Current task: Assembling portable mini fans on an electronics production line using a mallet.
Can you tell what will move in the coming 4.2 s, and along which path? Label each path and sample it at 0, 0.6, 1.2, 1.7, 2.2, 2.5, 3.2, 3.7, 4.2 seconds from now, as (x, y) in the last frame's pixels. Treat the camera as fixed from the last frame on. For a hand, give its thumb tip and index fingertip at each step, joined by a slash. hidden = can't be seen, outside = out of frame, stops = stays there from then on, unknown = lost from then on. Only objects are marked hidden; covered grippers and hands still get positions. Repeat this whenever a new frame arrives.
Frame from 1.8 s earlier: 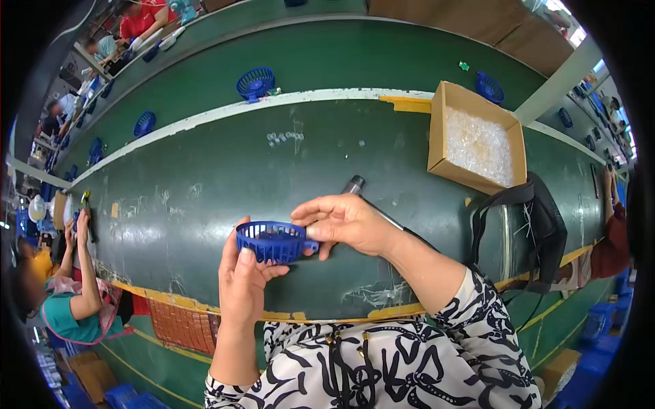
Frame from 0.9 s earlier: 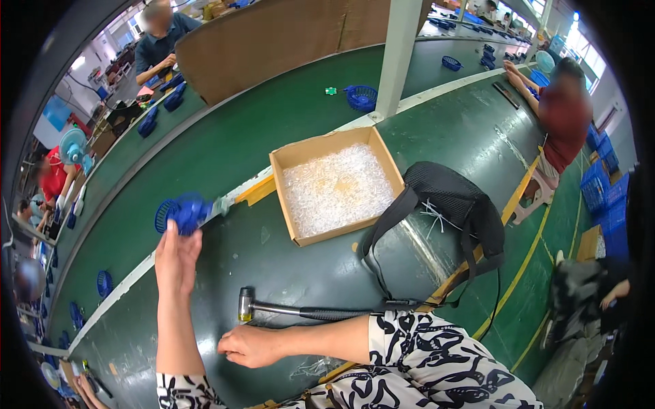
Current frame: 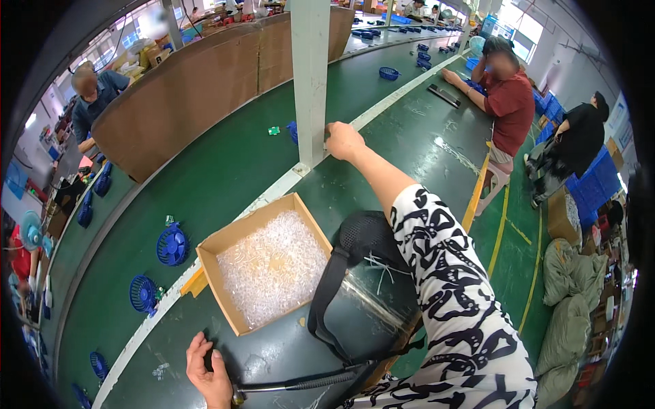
blue mini fan head: (293, 131) (349, 90) (225, 388) (244, 405) (239, 397) (226, 393) (218, 392) outside outside
left hand: (213, 354)/(211, 347) (206, 354)/(201, 344) (194, 375)/(182, 355) outside outside outside outside outside outside
right hand: (331, 142)/(328, 136) (344, 105)/(346, 102) outside/(255, 407) outside outside outside outside outside outside

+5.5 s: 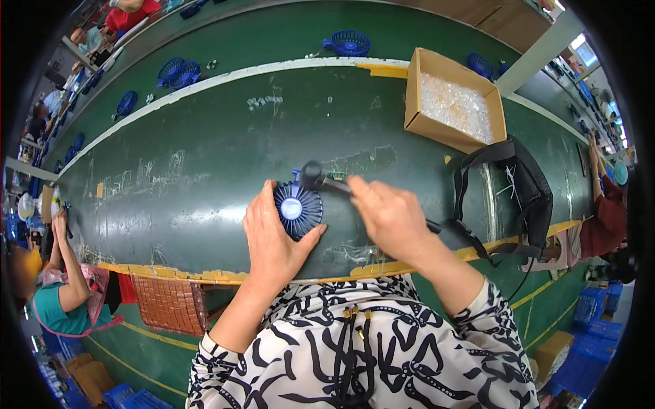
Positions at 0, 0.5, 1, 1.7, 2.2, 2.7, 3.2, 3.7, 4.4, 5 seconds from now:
blue mini fan head: (296, 210) (299, 221) (310, 196) (324, 183) (341, 198) (348, 200) (349, 194) (391, 29) (453, 54) (453, 54)
blue mini fan head: (170, 71) (170, 71) (170, 71) (170, 71) (170, 71) (170, 71) (170, 71) (170, 71) (303, 25) (174, 127)
blue mini fan head: (185, 75) (185, 75) (185, 75) (185, 75) (185, 75) (185, 75) (185, 75) (185, 75) (332, 40) (176, 148)
black-handled mallet with yellow tip: (358, 192) (392, 178) stops
left hand: (314, 229)/(269, 181) (319, 240)/(264, 188) (287, 193)/(273, 166) (251, 128)/(249, 126) (282, 183)/(283, 172) (288, 188)/(289, 176) (302, 183)/(305, 178) (322, 60)/(313, 61) (306, 47)/(300, 45) (167, 139)/(165, 130)
right hand: (361, 206)/(355, 183) (325, 191)/(324, 186) (311, 173)/(315, 183) (314, 174)/(311, 177) (314, 176)/(307, 183) (311, 179)/(308, 186) (312, 180)/(312, 189) (305, 185)/(306, 180) (310, 192)/(307, 184) (304, 181)/(305, 182)

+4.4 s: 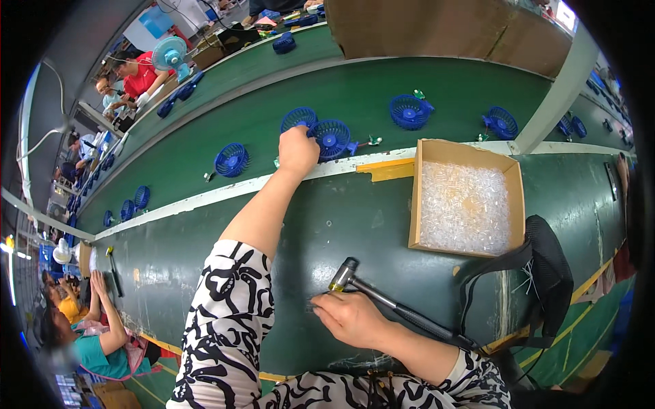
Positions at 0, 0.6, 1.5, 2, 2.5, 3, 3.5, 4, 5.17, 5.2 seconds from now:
blue mini fan head: (299, 122) (195, 232) (184, 256) stops
blue mini fan head: (331, 139) (200, 247) (292, 339) (274, 332) (237, 369) (258, 404) (280, 395) (284, 344) stops
black-handled mallet with yellow tip: (396, 307) (396, 307) (396, 307) (396, 307) (396, 307) (396, 307) (396, 307) (391, 281) (366, 311) (364, 312)
left hand: (312, 136)/(306, 132) (191, 245)/(189, 234) (305, 361)/(302, 345) (301, 341)/(292, 330) (305, 344)/(296, 333) (308, 354)/(311, 346) (315, 345)/(323, 345) (308, 313)/(284, 291) (316, 343)/(265, 308) (316, 344)/(264, 308)
right hand: (318, 313)/(317, 303) (313, 302)/(316, 300) (322, 306)/(322, 302) (315, 351)/(317, 347) (315, 348)/(312, 345) (320, 354)/(322, 352) (326, 357)/(327, 355) (391, 290)/(396, 281) (343, 320)/(342, 305) (336, 319)/(337, 303)

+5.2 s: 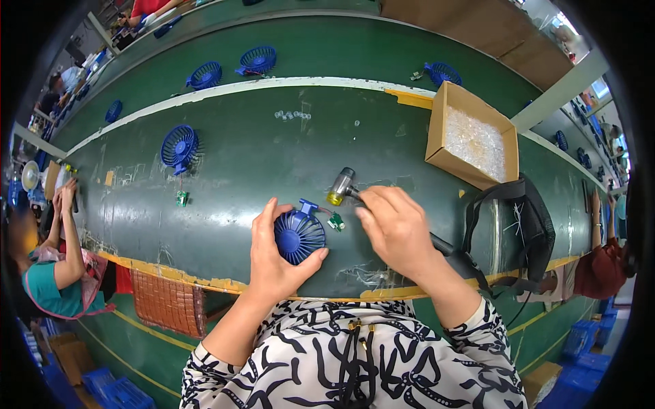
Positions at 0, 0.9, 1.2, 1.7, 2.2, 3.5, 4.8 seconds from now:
blue mini fan head: (299, 236) (322, 230) (323, 230) (337, 245) (341, 248) (250, 61) (322, 55)
blue mini fan head: (258, 59) (258, 59) (258, 59) (258, 59) (258, 59) (258, 59) (305, 65)
blue mini fan head: (206, 75) (206, 75) (206, 75) (206, 75) (206, 75) (206, 75) (256, 67)
black-handled mallet with yellow tip: (386, 212) (399, 208) stops
left hand: (321, 253)/(274, 200) (275, 122)/(271, 121) (278, 144)/(275, 143) (297, 202)/(302, 193) (304, 212)/(308, 203) (239, 64)/(237, 51) (268, 93)/(273, 80)
right hand: (359, 214)/(362, 196) (327, 212)/(326, 212) (328, 209)/(324, 208) (332, 209)/(324, 215) (331, 210)/(322, 215) (315, 220)/(319, 219) (329, 217)/(324, 211)

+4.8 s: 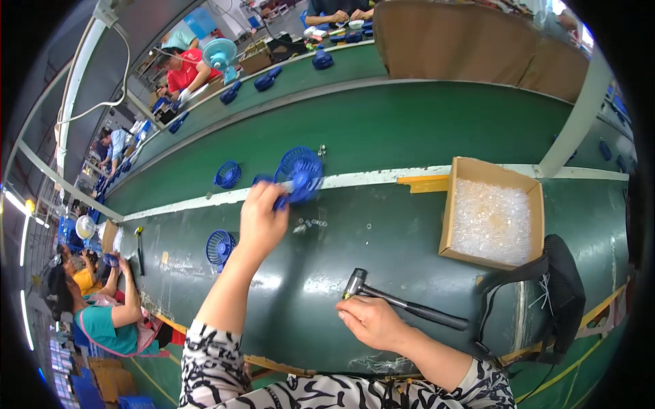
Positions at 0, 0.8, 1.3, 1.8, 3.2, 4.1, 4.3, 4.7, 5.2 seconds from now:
blue mini fan head: (301, 183) (280, 334) (283, 345) (277, 343) (284, 366) (298, 381) (302, 381) (307, 378) (306, 377)
blue mini fan head: (264, 184) (244, 241) stops
left hand: (281, 204)/(283, 193) (314, 332)/(313, 322) (315, 336)/(312, 327) (314, 333)/(304, 316) (311, 336)/(309, 325) (311, 336)/(318, 337) (318, 337)/(324, 338) (324, 334)/(328, 338) (323, 331)/(328, 336)
right hand: (342, 315)/(339, 309) (355, 299)/(349, 294) (339, 336)/(337, 321) (326, 335)/(327, 334) (322, 340)/(323, 336) (331, 349)/(333, 347) (334, 348)/(334, 348) (339, 345)/(342, 345) (337, 343)/(342, 344)

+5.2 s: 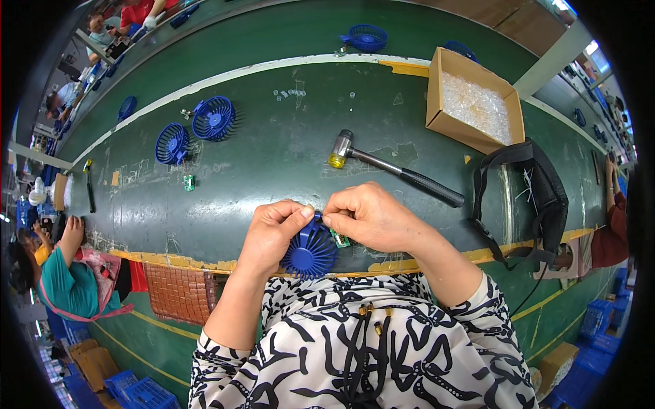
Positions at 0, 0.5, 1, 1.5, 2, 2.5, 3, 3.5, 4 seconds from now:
blue mini fan head: (308, 251) (295, 241) (291, 226) (297, 221) (301, 222) (300, 231) (308, 228) (321, 215) (321, 215)
black-handled mallet with yellow tip: (399, 173) (399, 173) (396, 172) (355, 196) (349, 210) (395, 181) stops
left hand: (310, 210)/(315, 218) (294, 199)/(296, 213) (308, 231)/(271, 190) (320, 236)/(265, 185) (321, 239)/(268, 187) (319, 247)/(271, 195) (330, 247)/(288, 194) (276, 117)/(270, 113) (274, 113)/(273, 112)
right hand: (329, 220)/(333, 224) (332, 200)/(328, 198) (374, 173)/(375, 157) (346, 206)/(357, 197) (348, 218)/(333, 188) (329, 196)/(328, 186) (323, 196)/(323, 194) (330, 186)/(331, 188) (330, 185)/(330, 187)

